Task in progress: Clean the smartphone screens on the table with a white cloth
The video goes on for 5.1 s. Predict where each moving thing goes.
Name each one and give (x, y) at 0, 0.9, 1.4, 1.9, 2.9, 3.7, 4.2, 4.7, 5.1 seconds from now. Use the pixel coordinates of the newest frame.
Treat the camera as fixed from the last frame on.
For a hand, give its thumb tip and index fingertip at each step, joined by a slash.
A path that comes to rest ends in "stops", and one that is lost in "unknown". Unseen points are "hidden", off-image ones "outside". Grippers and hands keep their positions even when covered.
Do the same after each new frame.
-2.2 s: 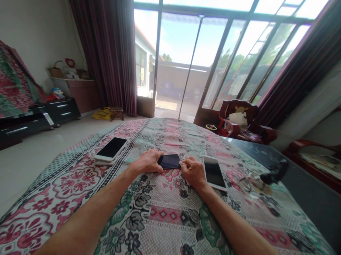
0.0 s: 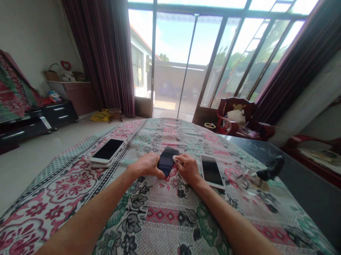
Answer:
white cloth: (175, 159) (177, 152) (182, 179) (180, 186) (179, 187) (177, 188) (178, 186) (180, 189) (186, 177)
right hand: (177, 161)/(173, 158) (179, 151)/(177, 151) (174, 162)/(172, 164) (172, 166)/(170, 168) (172, 166)/(171, 167) (171, 167)/(170, 167) (173, 164)/(172, 165) (170, 170)/(167, 171) (180, 161)/(179, 163)

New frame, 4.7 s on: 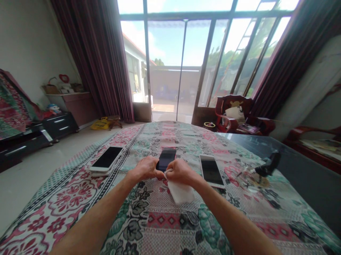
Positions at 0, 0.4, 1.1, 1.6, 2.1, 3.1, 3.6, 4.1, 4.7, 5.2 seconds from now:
red smartphone with dark screen: (166, 160) (166, 162) (165, 160) (170, 167) (166, 166) (165, 165) (166, 164) stops
white cloth: (180, 191) (186, 179) (184, 177) (185, 166) (185, 169) (181, 179) (181, 182) stops
left hand: (162, 176)/(158, 171) (160, 176)/(159, 173) (167, 182)/(163, 182) (170, 182)/(175, 156) (171, 178)/(168, 161) (165, 176)/(163, 165) (167, 175)/(164, 166) (170, 174)/(166, 165) stops
right hand: (170, 173)/(167, 174) (179, 163)/(178, 166) (174, 162)/(174, 165) (181, 149)/(178, 152) (181, 152)/(178, 153) (176, 163)/(174, 163) stops

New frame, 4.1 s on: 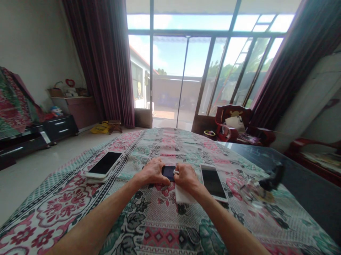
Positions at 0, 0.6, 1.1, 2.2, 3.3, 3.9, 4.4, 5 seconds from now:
white cloth: (183, 196) (181, 191) (181, 194) (181, 192) (180, 191) (177, 203) (178, 195) (177, 193)
right hand: (178, 174)/(176, 172) (177, 170)/(175, 169) (177, 171)/(175, 171) (178, 170)/(176, 169) (177, 169)/(175, 169) (172, 180)/(173, 173) (173, 175)/(174, 170) (176, 171)/(174, 168)

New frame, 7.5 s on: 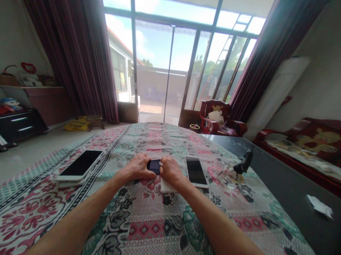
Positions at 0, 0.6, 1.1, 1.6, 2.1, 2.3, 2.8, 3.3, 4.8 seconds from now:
red smartphone with dark screen: (153, 166) (153, 166) (151, 166) (149, 169) (144, 181) (144, 183) (143, 184) (143, 185) (143, 182)
white cloth: (166, 186) (173, 177) (169, 181) stops
left hand: (155, 176)/(151, 167) (156, 176)/(151, 166) (159, 172)/(149, 166) (154, 178)/(148, 166) (156, 171)/(146, 167) (158, 177)/(155, 162) (158, 181)/(154, 169) (158, 181)/(151, 167) (144, 164)/(147, 166)
right hand: (162, 167)/(161, 164) (167, 161)/(165, 161) (163, 163)/(160, 163) (165, 164)/(163, 166) (166, 163)/(164, 164) (166, 163)/(164, 164) (164, 165)/(163, 166) stops

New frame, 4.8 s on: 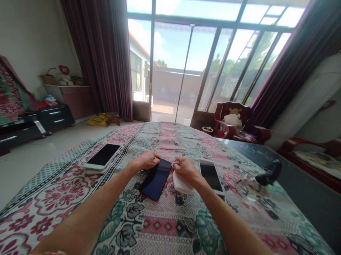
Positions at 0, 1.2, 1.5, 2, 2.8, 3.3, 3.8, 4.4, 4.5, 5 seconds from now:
red smartphone with dark screen: (156, 179) (158, 181) (157, 181) (159, 181) (160, 180) (163, 176) (152, 167) (148, 167) (148, 167) (147, 161)
white cloth: (182, 183) (188, 187) (180, 184) (181, 181) (179, 188) (178, 188) (177, 191) (176, 192) (175, 193) (164, 199)
left hand: (158, 162)/(160, 165) (155, 164)/(160, 160) (155, 164)/(160, 160) (155, 163)/(160, 160) (165, 183)/(160, 169) (165, 192)/(160, 166) (151, 174)/(155, 162) (141, 165)/(152, 162) (142, 164)/(153, 162) (144, 160)/(149, 157)
right hand: (176, 165)/(173, 166) (173, 173)/(170, 176) (170, 166)/(167, 169) (172, 162)/(170, 165) (178, 169)/(175, 167) (178, 169)/(177, 162) (177, 169)/(175, 164) (175, 170)/(172, 165) (174, 171)/(172, 165) (161, 174)/(157, 171)

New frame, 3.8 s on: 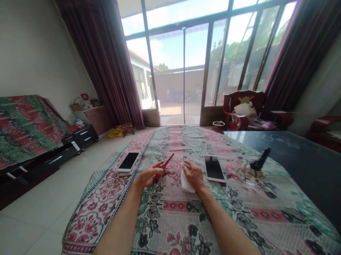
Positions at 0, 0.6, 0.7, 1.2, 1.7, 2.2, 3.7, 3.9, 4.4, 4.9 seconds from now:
red smartphone with dark screen: (164, 166) (161, 166) (161, 166) (160, 162) (163, 161) (158, 163) (157, 159) (159, 159) (167, 163) (168, 162)
white cloth: (186, 182) (185, 183) (185, 184) (175, 188) (174, 187) (173, 189) (174, 193) (173, 190) (176, 191) (176, 191)
left hand: (164, 171)/(166, 162) (156, 165)/(164, 162) (156, 164)/(164, 162) (157, 161)/(161, 159) (164, 166)/(159, 153) (159, 162)/(157, 152) (158, 158)/(157, 152) (161, 159)/(160, 153) (168, 164)/(164, 153) (170, 165)/(166, 153)
right hand: (184, 166)/(182, 162) (182, 167)/(180, 163) (182, 167)/(180, 163) (171, 170)/(168, 169) (171, 169)/(169, 168) (170, 172)/(167, 169) (168, 176)/(164, 175) (170, 172)/(166, 170) stops

